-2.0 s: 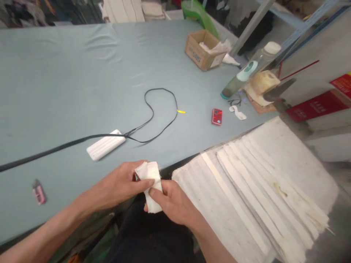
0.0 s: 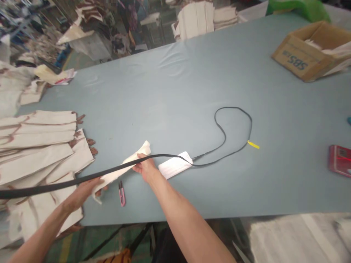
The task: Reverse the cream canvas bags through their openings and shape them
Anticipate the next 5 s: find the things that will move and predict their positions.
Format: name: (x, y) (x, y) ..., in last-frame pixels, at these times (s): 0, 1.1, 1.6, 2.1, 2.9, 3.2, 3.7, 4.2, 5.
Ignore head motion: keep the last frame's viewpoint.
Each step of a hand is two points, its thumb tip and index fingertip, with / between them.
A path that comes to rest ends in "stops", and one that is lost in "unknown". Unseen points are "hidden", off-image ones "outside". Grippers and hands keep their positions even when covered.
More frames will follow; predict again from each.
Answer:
cream fabric strip with frayed end: (122, 169) (133, 148) hidden hidden hidden hidden hidden hidden hidden
cream fabric strip: (318, 237) (318, 237) (318, 237) (318, 237) (318, 237) (318, 237) outside outside outside

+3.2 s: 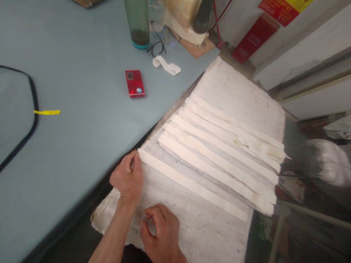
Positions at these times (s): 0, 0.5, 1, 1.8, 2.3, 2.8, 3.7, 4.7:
cream fabric strip: (191, 185) (193, 185) (197, 189) (195, 188) (188, 182) (183, 179) (173, 175) (177, 173)
left hand: (134, 154)/(135, 153) (142, 161)/(143, 162) (146, 172)/(149, 169) (145, 175)/(148, 173) (146, 178)/(145, 186) unknown
right hand: (148, 223)/(143, 219) (148, 219)/(145, 219) (151, 213)/(151, 225) (157, 187)/(154, 201) (155, 195)/(153, 207) (174, 192)/(161, 193) (180, 178)/(173, 176) (179, 173)/(186, 177)

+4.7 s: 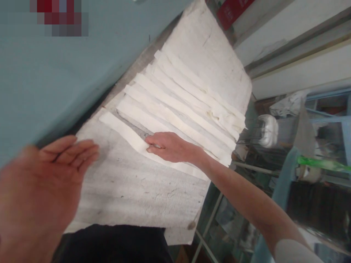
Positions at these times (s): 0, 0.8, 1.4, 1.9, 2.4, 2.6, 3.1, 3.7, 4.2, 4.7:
cream fabric strip: (148, 150) (163, 154) (194, 156) (201, 160) (222, 184) (250, 198) (257, 208) (289, 206) (275, 205) (237, 181)
right hand: (146, 149)/(154, 152) (161, 162)/(169, 163) (196, 161)/(192, 165) (203, 164)/(201, 170) (235, 190)/(231, 196) (260, 198)/(253, 206) (277, 216)/(264, 218) (326, 214)/(299, 215) (313, 207)/(289, 211) unknown

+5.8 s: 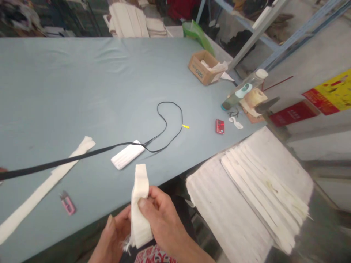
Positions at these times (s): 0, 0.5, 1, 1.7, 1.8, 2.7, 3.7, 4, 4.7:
cream fabric strip: (140, 207) (83, 232) (40, 230) (50, 204) (54, 204) (65, 186) (70, 187) (75, 186) (69, 185)
pink thread snips: (67, 204) (67, 204) (67, 204) (67, 204) (67, 204) (71, 209) (105, 200) (103, 202) (108, 203)
right hand: (133, 199)/(134, 206) (75, 219)/(84, 220) (58, 205)/(60, 195) (67, 191)/(67, 184) (71, 186)/(73, 180) (69, 218)/(75, 207) (106, 199)/(107, 201) (101, 200)/(102, 200) (18, 249)/(34, 235)

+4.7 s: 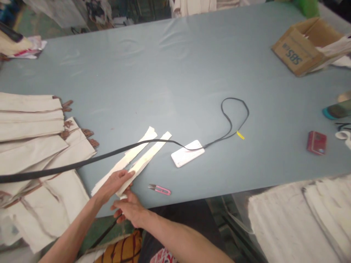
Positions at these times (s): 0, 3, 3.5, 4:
cream fabric strip: (137, 167) hidden (169, 132) (169, 132)
red flip phone: (316, 142) (316, 142) (306, 148) (295, 154)

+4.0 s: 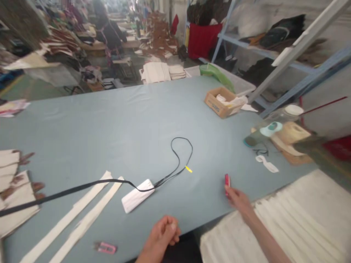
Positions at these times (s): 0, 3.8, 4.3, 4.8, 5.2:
red flip phone: (228, 185) (191, 221) (193, 220) (188, 208) (189, 200)
left hand: (175, 221)/(176, 229) (184, 214)/(203, 247) (187, 213)/(202, 248) (188, 202)/(195, 218) (186, 200)/(199, 207)

